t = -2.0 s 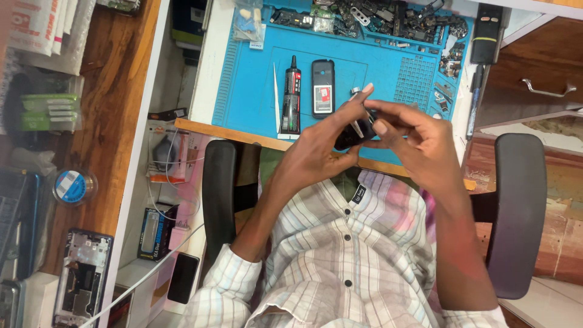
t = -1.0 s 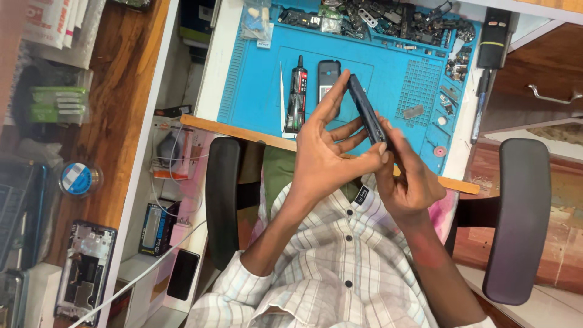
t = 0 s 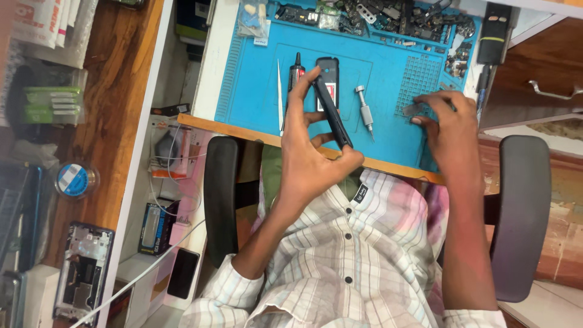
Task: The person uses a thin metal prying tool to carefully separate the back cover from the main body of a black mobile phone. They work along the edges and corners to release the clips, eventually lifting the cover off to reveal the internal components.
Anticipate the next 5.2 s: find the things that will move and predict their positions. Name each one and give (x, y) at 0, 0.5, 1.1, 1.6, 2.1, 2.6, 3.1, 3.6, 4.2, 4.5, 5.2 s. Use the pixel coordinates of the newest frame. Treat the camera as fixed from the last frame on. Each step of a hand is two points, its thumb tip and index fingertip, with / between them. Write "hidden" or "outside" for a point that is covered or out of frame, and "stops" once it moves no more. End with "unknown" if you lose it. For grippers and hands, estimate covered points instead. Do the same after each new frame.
black phone front housing with keypad: (333, 113) (339, 115) (343, 121) (345, 124) (342, 126) (338, 128) (335, 130) (335, 133) (337, 137) (341, 140) (331, 131)
black phone rear housing: (331, 114) (335, 117) (339, 122) (340, 125) (338, 126) (335, 128) (332, 130) (331, 134) (334, 137) (338, 140) (327, 131)
thin metal prying blade: (413, 110) (413, 110) (407, 112) (403, 110) (356, 135) (346, 141) (340, 139) stops
left hand: (348, 148)/(315, 69) (352, 155)/(323, 74) (354, 162)/(332, 80) (354, 165)/(335, 81) (359, 151)/(325, 85) (354, 142)/(323, 91) (349, 142)/(315, 96) (358, 155)/(317, 91) (361, 156)/(320, 102) (351, 163)/(326, 99) (357, 154)/(311, 95)
right hand: (416, 114)/(418, 95) (413, 116)/(416, 102) (414, 118)/(419, 102) (404, 120)/(409, 99) (365, 141)/(369, 128) (352, 148)/(359, 149) (350, 142)/(354, 139) (356, 144)/(356, 130) (353, 146)/(357, 138) (360, 140)/(356, 129) (358, 141)/(362, 126)

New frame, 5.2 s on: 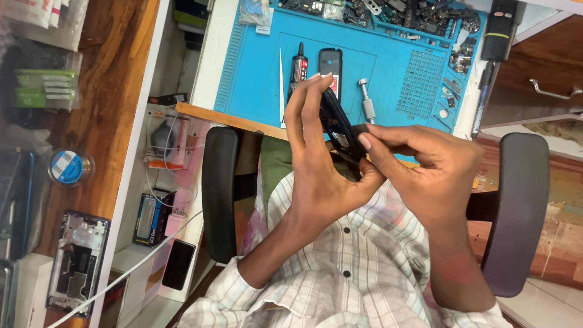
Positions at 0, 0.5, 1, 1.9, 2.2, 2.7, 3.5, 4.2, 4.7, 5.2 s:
black phone front housing with keypad: (342, 126) (341, 126) (333, 128) (327, 134) (325, 137) (325, 140) (324, 141) (321, 143) (329, 147) (334, 153)
black phone rear housing: (337, 126) (337, 126) (329, 128) (326, 134) (324, 137) (324, 140) (324, 141) (321, 143) (328, 147) (330, 153)
thin metal prying blade: (361, 132) (357, 134) (352, 142) (355, 146) (358, 146) (352, 149) (350, 144) (351, 153) stops
left hand: (367, 151)/(324, 88) (366, 149)/(324, 89) (359, 148)/(331, 88) (320, 110)/(317, 73) (319, 112)/(316, 87) (324, 118)/(317, 98) (312, 125)/(313, 105) (296, 127)/(303, 107) (310, 137)/(313, 111) (302, 129)/(324, 114)
right hand: (368, 137)/(373, 122) (362, 142)/(371, 130) (355, 152)/(366, 140) (362, 154)/(368, 138) (364, 152)/(371, 137) (355, 158)/(365, 149) (355, 151)/(356, 139) (353, 163)/(364, 152) (356, 161)/(362, 156) (360, 163)/(361, 151)

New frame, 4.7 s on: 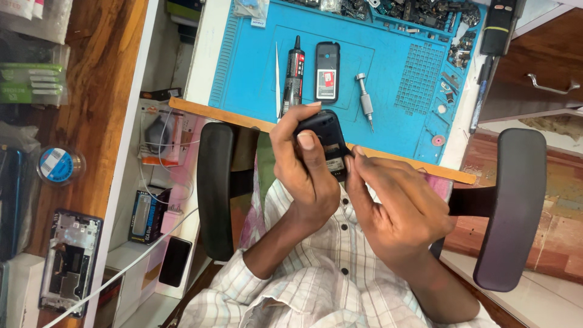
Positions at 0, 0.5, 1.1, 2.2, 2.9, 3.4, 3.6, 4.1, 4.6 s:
black phone front housing with keypad: (325, 146) (330, 152) (324, 144) (345, 140) (403, 114) (384, 123) (384, 123) (387, 118) (386, 114)
black phone rear housing: (324, 146) (327, 151) (319, 143) (317, 143) (354, 99) (356, 98) (356, 98) hidden hidden
phone circuit board with screen: hidden hidden hidden (345, 139) (403, 113) (379, 121) (373, 120) (350, 119) (336, 118)
thin metal prying blade: (351, 152) (351, 154) (361, 150) (405, 125) hidden hidden hidden hidden hidden
left hand: (306, 136)/(309, 109) (298, 128)/(321, 112) (332, 122)/(315, 91) (314, 116)/(325, 80) (363, 86)/(369, 71) (391, 126)/(376, 80) (379, 123)/(371, 87) (321, 98)/(343, 72) (298, 96)/(322, 64)
right hand: (352, 160)/(359, 154) (357, 161)/(358, 150) (368, 156)/(369, 135) (363, 157)/(353, 140) (422, 124)/(397, 117) (390, 148)/(393, 121) (392, 147)/(391, 119) (399, 136)/(390, 114) (412, 128)/(385, 112)

